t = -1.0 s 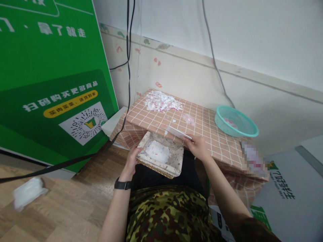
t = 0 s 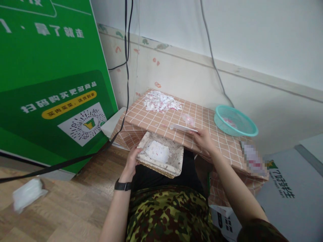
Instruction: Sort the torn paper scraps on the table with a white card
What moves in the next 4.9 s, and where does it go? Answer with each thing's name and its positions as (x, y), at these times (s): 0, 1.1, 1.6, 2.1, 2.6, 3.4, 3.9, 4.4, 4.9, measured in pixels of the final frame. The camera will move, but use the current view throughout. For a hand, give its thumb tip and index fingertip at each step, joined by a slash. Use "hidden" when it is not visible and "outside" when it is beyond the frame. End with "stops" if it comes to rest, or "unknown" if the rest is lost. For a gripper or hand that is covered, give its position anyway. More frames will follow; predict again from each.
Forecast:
white card: (184, 128) (177, 126) (178, 139) (148, 131) (159, 120) (197, 115) (203, 119) (199, 126) (205, 125)
left hand: (141, 148)/(143, 145) (141, 149)/(143, 146) (141, 149)/(143, 146) (141, 149)/(143, 146) (141, 149)/(142, 147) (141, 150)/(143, 147) (142, 150)/(143, 147) (142, 150)/(144, 148) (148, 152)/(149, 150)
right hand: (190, 131)/(186, 131) (183, 133)/(181, 132) (186, 142)/(185, 146) (157, 139)/(152, 133) (164, 128)/(162, 124) (201, 115)/(199, 119) (207, 118)/(206, 124) (206, 126)/(205, 131) (212, 126)/(208, 129)

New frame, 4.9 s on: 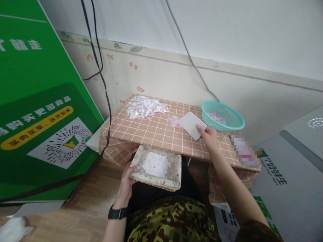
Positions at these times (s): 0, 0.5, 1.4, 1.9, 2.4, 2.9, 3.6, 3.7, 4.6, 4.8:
white card: (192, 126) (163, 120) (155, 116) (160, 117) (160, 117) (157, 118) (153, 126) (153, 128) (157, 117) (153, 116)
cloth-lined wicker basket: (156, 168) (157, 168) (157, 168) (158, 168) (157, 168) (157, 168) (146, 165) stops
right hand: (198, 126)/(196, 129) (167, 121)/(167, 127) (159, 116)/(166, 121) (163, 114)/(169, 119) (163, 114)/(168, 118) (161, 117)/(169, 122) (159, 128)/(161, 134) (158, 131)/(158, 133) (161, 119)/(165, 125) (157, 118)/(163, 124)

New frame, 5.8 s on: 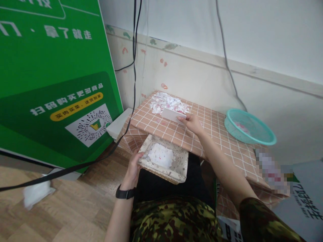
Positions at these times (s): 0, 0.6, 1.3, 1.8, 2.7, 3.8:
white card: (174, 118) (172, 120) (157, 125) (195, 123) (185, 124) (176, 122)
cloth-lined wicker basket: (164, 159) (161, 159) (161, 159) (163, 160) (165, 162) (176, 168)

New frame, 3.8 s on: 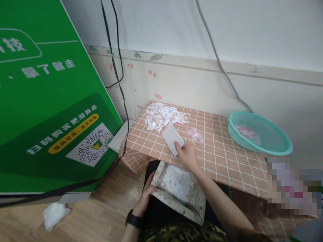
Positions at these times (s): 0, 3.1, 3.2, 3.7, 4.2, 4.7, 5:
white card: (173, 140) (188, 132) (193, 131) (202, 116) (200, 124) (186, 121) (171, 122)
cloth-lined wicker basket: (179, 190) (174, 185) stops
left hand: (155, 188)/(158, 171) (151, 183)/(153, 170) stops
right hand: (176, 142)/(177, 149) (193, 125)/(189, 127) (197, 124)/(192, 127) (207, 116)/(205, 116) (206, 124)/(205, 125) (191, 123)/(192, 125) (178, 124)/(176, 124)

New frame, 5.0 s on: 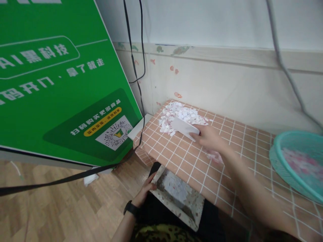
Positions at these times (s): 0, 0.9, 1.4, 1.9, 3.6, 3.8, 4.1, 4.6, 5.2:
white card: (185, 129) (184, 130) (185, 132) (187, 134) (189, 141) (188, 142) (187, 143) (185, 140) (183, 145)
small cluster of white paper scraps: hidden (171, 136) (170, 137) (170, 139) (170, 144) (169, 144) (168, 145) stops
right hand: (193, 133)/(191, 133) (192, 135)/(188, 133) (194, 136)/(191, 136) (196, 137)/(192, 138) (198, 143)/(187, 137) (197, 144)/(190, 143) (196, 146)/(193, 147) (192, 144)/(187, 142) (193, 147)/(189, 148)

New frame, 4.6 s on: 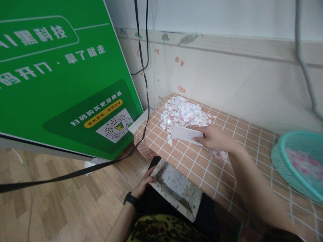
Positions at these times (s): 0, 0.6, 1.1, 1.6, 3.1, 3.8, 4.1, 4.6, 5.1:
white card: (188, 135) (186, 140) (185, 140) (190, 140) (188, 150) (177, 152) (177, 149) (178, 148) (172, 146)
cloth-lined wicker basket: (177, 189) (177, 189) (177, 189) hidden (175, 187) (163, 180) (158, 177) (156, 176) (155, 174)
right hand: (195, 140)/(189, 137) (196, 142)/(192, 143) (194, 142)/(192, 145) (198, 142)/(199, 148) (202, 164)/(194, 160) (184, 162)/(176, 152) (183, 161)/(178, 152) (182, 157)/(180, 156) (178, 155)/(174, 149)

